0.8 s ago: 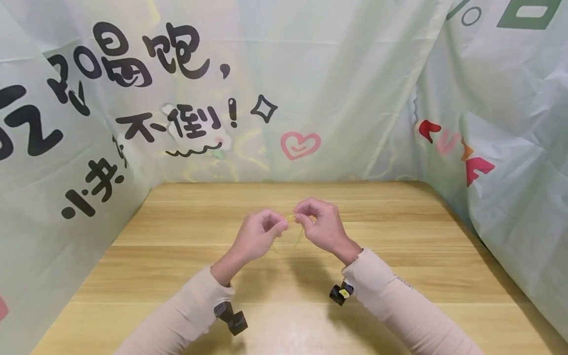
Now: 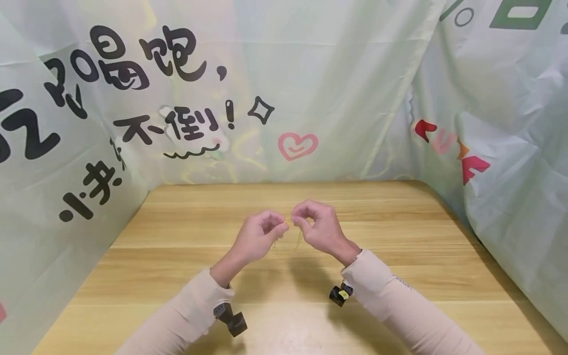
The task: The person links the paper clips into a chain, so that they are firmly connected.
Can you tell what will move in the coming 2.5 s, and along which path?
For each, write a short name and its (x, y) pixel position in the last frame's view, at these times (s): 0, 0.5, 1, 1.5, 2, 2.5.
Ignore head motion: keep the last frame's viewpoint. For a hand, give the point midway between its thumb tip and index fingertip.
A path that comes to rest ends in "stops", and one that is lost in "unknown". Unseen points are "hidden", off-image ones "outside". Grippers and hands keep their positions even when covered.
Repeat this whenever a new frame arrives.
yellow paper clip chain: (289, 225) (290, 225) (291, 220) (287, 218) (287, 223) (292, 247)
left hand: (291, 227) (291, 226) (288, 226) (281, 226) (278, 231) (285, 251)
right hand: (297, 218) (300, 218) (304, 214) (303, 223) (306, 235) (308, 254)

